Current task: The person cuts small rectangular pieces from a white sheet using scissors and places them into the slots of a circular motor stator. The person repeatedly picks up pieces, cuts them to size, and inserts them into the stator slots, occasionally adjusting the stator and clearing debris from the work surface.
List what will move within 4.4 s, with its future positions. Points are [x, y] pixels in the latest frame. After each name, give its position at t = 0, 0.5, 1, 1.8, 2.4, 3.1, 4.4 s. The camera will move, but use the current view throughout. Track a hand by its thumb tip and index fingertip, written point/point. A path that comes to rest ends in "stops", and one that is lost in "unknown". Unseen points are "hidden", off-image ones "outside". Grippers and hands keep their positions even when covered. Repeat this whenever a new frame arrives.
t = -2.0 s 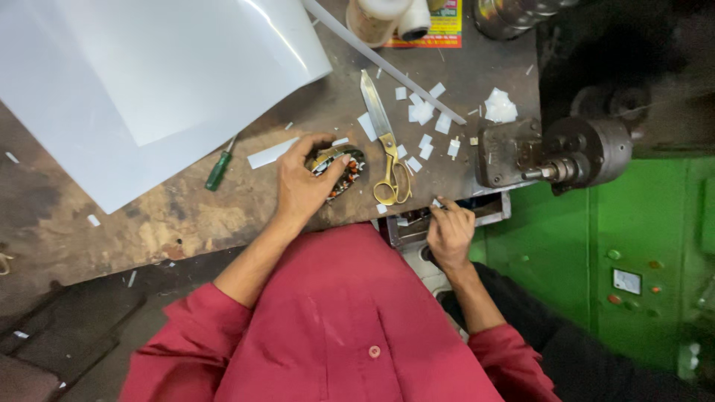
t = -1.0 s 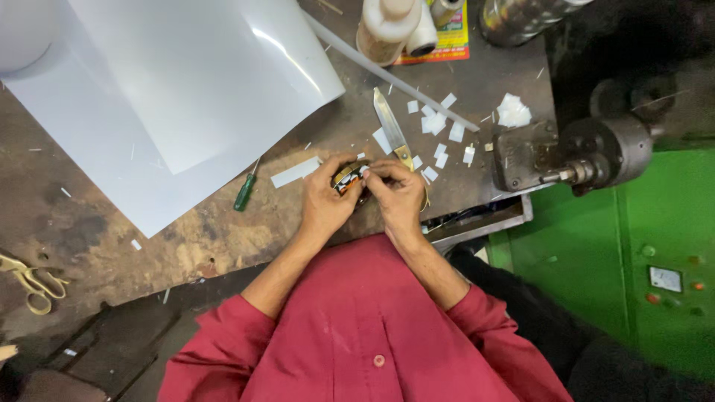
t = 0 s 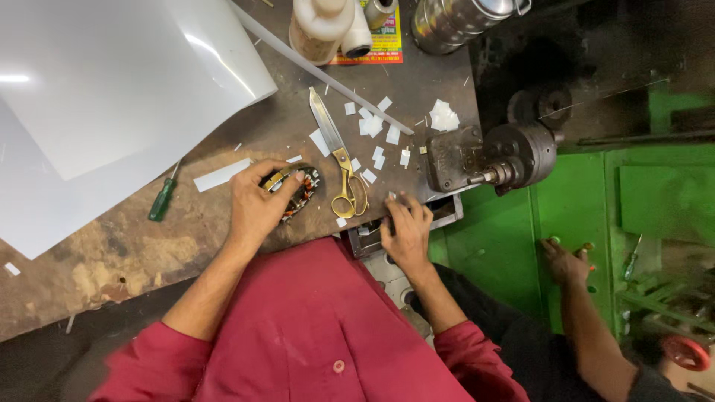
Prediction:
circular motor stator with copper windings and shaft: [293, 190] [301, 187] [289, 181] [292, 189] [281, 207] [257, 215] [371, 336]
small white insulation piece: [392, 195] [340, 183] [299, 176] hidden hidden hidden hidden
left hand: [297, 178]/[293, 171] [305, 190]/[300, 164] [295, 186]/[287, 164] [294, 175]/[287, 169] [279, 194]/[270, 182] [261, 223]/[251, 189] [356, 374]/[375, 393]
right hand: [389, 222]/[389, 199] [340, 193]/[343, 185] [299, 177]/[300, 174] [362, 183]/[364, 173] [297, 224]/[326, 159] [269, 215]/[283, 171] [389, 331]/[390, 302]

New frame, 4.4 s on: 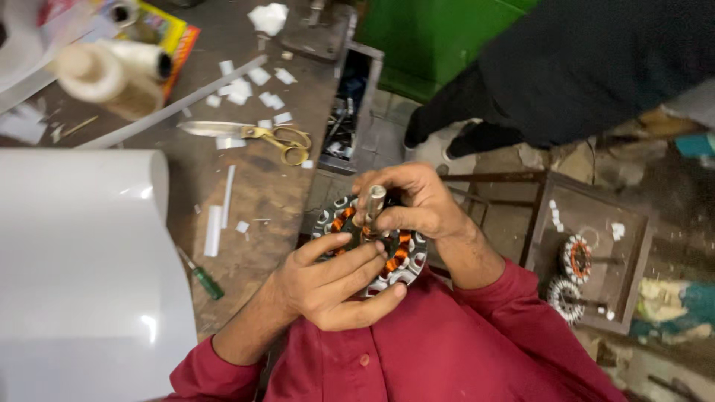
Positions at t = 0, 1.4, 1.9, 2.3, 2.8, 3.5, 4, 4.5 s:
circular motor stator with copper windings and shaft: [369, 246] [422, 153] [421, 146] [431, 154] [441, 173] [423, 168] [394, 153] [400, 163]
left hand: [379, 281]/[395, 286] [412, 217]/[414, 85] [421, 205]/[413, 79] [428, 215]/[422, 81] [439, 239]/[442, 84] [398, 244]/[449, 117] [374, 225]/[411, 94] [376, 231]/[421, 108]
right hand: [383, 227]/[369, 205] [452, 212]/[463, 183] [439, 200]/[445, 168] [451, 213]/[462, 179] [512, 213]/[520, 186] [513, 219]/[511, 132] [491, 212]/[508, 99] [453, 222]/[486, 121]

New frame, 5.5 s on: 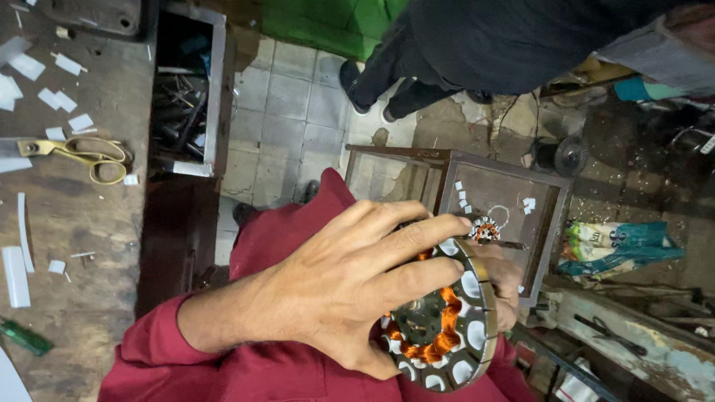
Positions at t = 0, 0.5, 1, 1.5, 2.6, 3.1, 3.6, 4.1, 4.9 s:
circular motor stator with copper windings and shaft: [436, 313] [458, 292] [457, 297] [464, 311] outside outside outside outside outside
left hand: [392, 359]/[457, 271] [408, 339]/[456, 240] [414, 340]/[465, 251] [442, 365]/[500, 293] [220, 376]/outside [153, 375]/outside [64, 394]/outside [68, 383]/outside outside
right hand: [439, 294]/[452, 278] [474, 270]/[483, 251] [476, 271]/[484, 246] [489, 276]/[494, 244] [250, 334]/[213, 300] [121, 346]/[84, 321] [111, 357]/[84, 355] [75, 377]/[50, 389] [181, 374]/[176, 374]

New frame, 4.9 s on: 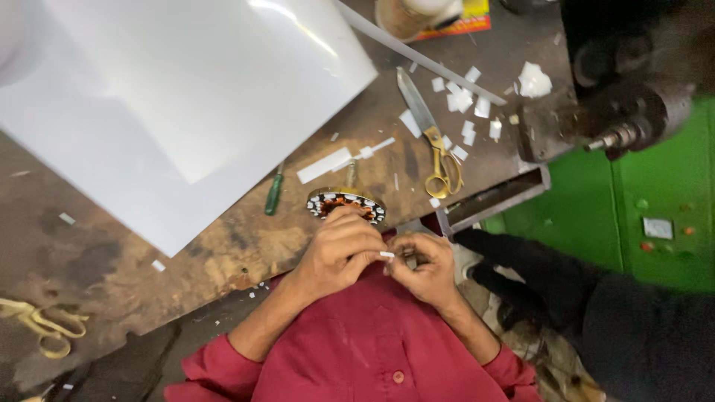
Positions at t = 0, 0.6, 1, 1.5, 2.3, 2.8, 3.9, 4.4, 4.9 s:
large brass-handled scissors: [432, 135] [432, 135] [432, 135] [432, 135] [403, 133] [401, 137] [407, 195] [401, 189] [406, 144]
small curled white slot liner: [387, 255] [319, 214] [337, 214] [402, 219] hidden hidden hidden hidden hidden
larger white rectangular insulation piece: [410, 123] [385, 170] [388, 217] [440, 240] [419, 232] [421, 210] [415, 154] [408, 146] [386, 149]
left hand: [383, 255]/[382, 249] [328, 220]/[317, 225] [343, 223]/[340, 208] [402, 224]/[408, 214] [394, 217]/[396, 199] [396, 191]/[395, 170] [409, 149]/[407, 128] [405, 144]/[401, 126] [388, 143]/[387, 125]
right hand: [389, 256]/[391, 252] [380, 202]/[383, 167] [388, 230]/[382, 214] [429, 219]/[452, 187] [412, 181]/[423, 155] [409, 174]/[412, 165] [398, 244]/[397, 242] [389, 232]/[392, 236] [400, 196]/[416, 180]

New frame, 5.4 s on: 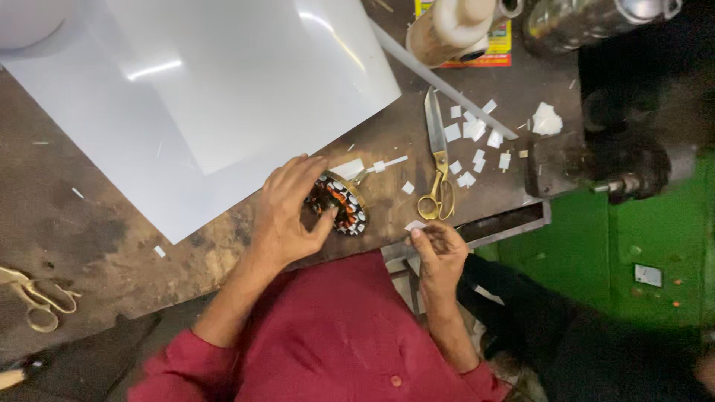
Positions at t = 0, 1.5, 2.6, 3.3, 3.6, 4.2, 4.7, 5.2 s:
circular motor stator with copper windings and shaft: [338, 203] [395, 221] [395, 213] [397, 208] [396, 210] [396, 214] [383, 203] [376, 182]
left hand: [338, 207]/[333, 167] [396, 216]/[399, 194] [386, 213]/[391, 188] [385, 214]/[387, 186] [385, 209]/[387, 187] [385, 212]/[387, 192] [380, 213]/[376, 189] [374, 179]/[369, 175]
right hand: [415, 232]/[420, 226] [411, 213]/[415, 214] [396, 210]/[401, 201] [402, 202]/[407, 201] [404, 197]/[407, 201] [402, 204]/[413, 205] [389, 196]/[406, 168] [376, 187]/[403, 153]

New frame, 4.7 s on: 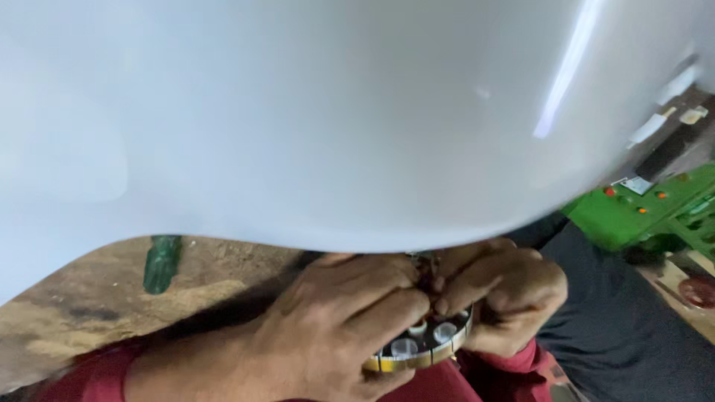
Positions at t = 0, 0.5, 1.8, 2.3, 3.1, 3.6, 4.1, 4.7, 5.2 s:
circular motor stator with copper windings and shaft: [422, 331] [416, 307] [439, 287] [433, 282] [427, 276] [442, 274] [455, 295] [451, 271] [462, 274]
left hand: [418, 360]/[413, 311] [418, 313]/[403, 293] [435, 311]/[462, 274] [445, 318]/[474, 278] [439, 300]/[459, 265] [459, 289]/[471, 260] [466, 325]/[468, 292] [465, 322]/[470, 309] [461, 299]/[486, 263]
right hand: [441, 337]/[491, 285] [415, 310]/[503, 279] [448, 276]/[455, 283] [442, 275]/[463, 285] [419, 282]/[453, 283] [427, 280]/[463, 281] [456, 320]/[510, 294] [471, 322]/[513, 285] [454, 279]/[521, 270]

